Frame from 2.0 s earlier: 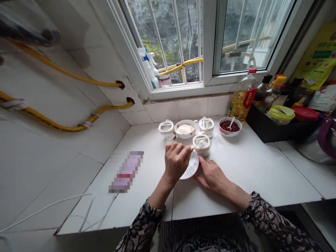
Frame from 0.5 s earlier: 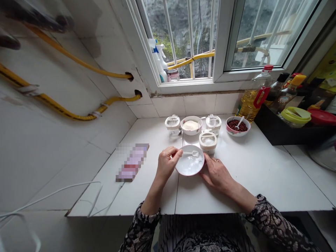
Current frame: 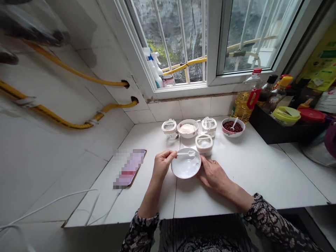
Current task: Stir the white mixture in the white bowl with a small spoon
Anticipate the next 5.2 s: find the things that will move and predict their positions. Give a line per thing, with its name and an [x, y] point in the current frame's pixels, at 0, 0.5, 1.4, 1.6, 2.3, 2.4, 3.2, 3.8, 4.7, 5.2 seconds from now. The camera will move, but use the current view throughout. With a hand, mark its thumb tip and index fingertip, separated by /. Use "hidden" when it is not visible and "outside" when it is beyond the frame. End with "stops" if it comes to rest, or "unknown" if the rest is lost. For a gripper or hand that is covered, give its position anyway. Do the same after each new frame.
small white plastic spoon: [185, 154] [199, 144] [186, 156] [187, 155] [184, 155] [183, 154] [187, 157] [185, 154] [182, 154] [185, 157]
left hand: [177, 152]/[175, 160] [191, 144]/[191, 149] [181, 152]/[180, 160] [180, 152]/[179, 160] [176, 152]/[175, 160] [175, 151]/[174, 159] [180, 154]/[179, 161] [176, 151]/[175, 159] [174, 151]/[173, 159] [179, 154]/[177, 163]

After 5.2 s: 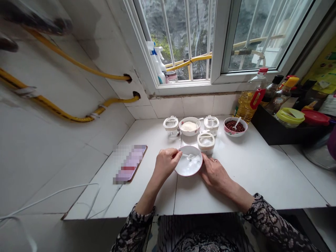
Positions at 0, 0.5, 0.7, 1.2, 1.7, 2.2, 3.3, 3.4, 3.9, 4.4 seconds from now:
small white plastic spoon: [186, 155] [185, 153] [183, 152] [199, 141] [184, 152] [188, 155] [185, 149] [187, 143] [196, 139] [183, 154]
left hand: [180, 152]/[178, 161] [177, 150]/[175, 158] [175, 150]/[173, 158] [194, 139]/[191, 147] [176, 150]/[174, 159] [182, 152]/[181, 160] [177, 148]/[176, 155] [178, 141]/[177, 150] [191, 140]/[189, 147] [175, 151]/[174, 159]

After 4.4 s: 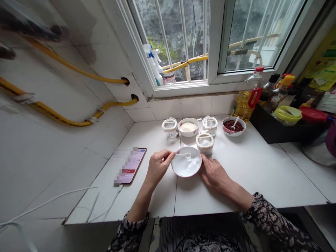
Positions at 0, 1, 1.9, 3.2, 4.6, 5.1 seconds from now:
small white plastic spoon: [182, 155] [185, 158] [186, 157] [183, 143] [187, 156] [185, 154]
left hand: [174, 152]/[173, 160] [179, 155]/[177, 163] [181, 156]/[179, 163] [176, 141]/[175, 148] [183, 153]/[181, 162] [178, 151]/[176, 159]

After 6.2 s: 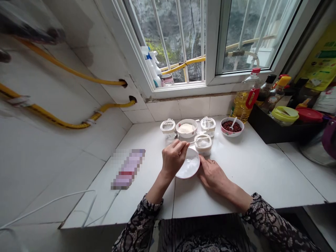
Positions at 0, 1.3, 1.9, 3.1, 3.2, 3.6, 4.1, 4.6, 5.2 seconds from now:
small white plastic spoon: [194, 142] [183, 158] [183, 157] [184, 148] [183, 153] [184, 158] [184, 158] [183, 157] [193, 141]
left hand: [188, 143]/[188, 148] [178, 155]/[174, 163] [176, 153]/[174, 162] [176, 147]/[174, 155] [176, 151]/[174, 159] [179, 154]/[177, 162] [179, 155]/[176, 163] [177, 154]/[174, 162] [187, 141]/[187, 147]

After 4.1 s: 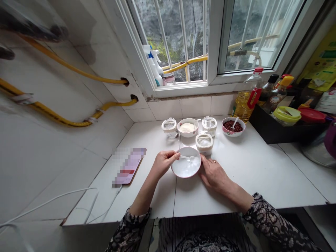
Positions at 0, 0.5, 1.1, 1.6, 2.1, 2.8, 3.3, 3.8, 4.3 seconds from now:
small white plastic spoon: [185, 157] [184, 156] [195, 140] [186, 147] [185, 156] [184, 156] [184, 156] [188, 146] [195, 142]
left hand: [181, 154]/[178, 162] [179, 152]/[175, 161] [188, 140]/[188, 146] [179, 146]/[177, 153] [179, 153]/[179, 158] [178, 153]/[176, 160] [176, 152]/[173, 160] [179, 144]/[177, 151] [187, 141]/[187, 145]

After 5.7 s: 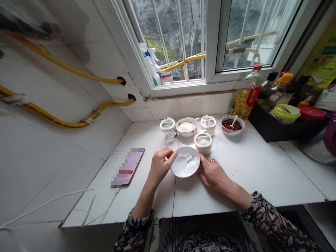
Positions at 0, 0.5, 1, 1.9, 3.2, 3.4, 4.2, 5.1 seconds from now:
small white plastic spoon: [183, 155] [183, 153] [199, 141] [183, 157] [182, 156] [181, 155] [200, 143] [183, 153]
left hand: [177, 152]/[175, 160] [174, 150]/[171, 158] [192, 141]/[190, 148] [179, 152]/[173, 160] [178, 152]/[174, 160] [177, 151]/[172, 158] [195, 141]/[194, 147] [178, 149]/[175, 157]

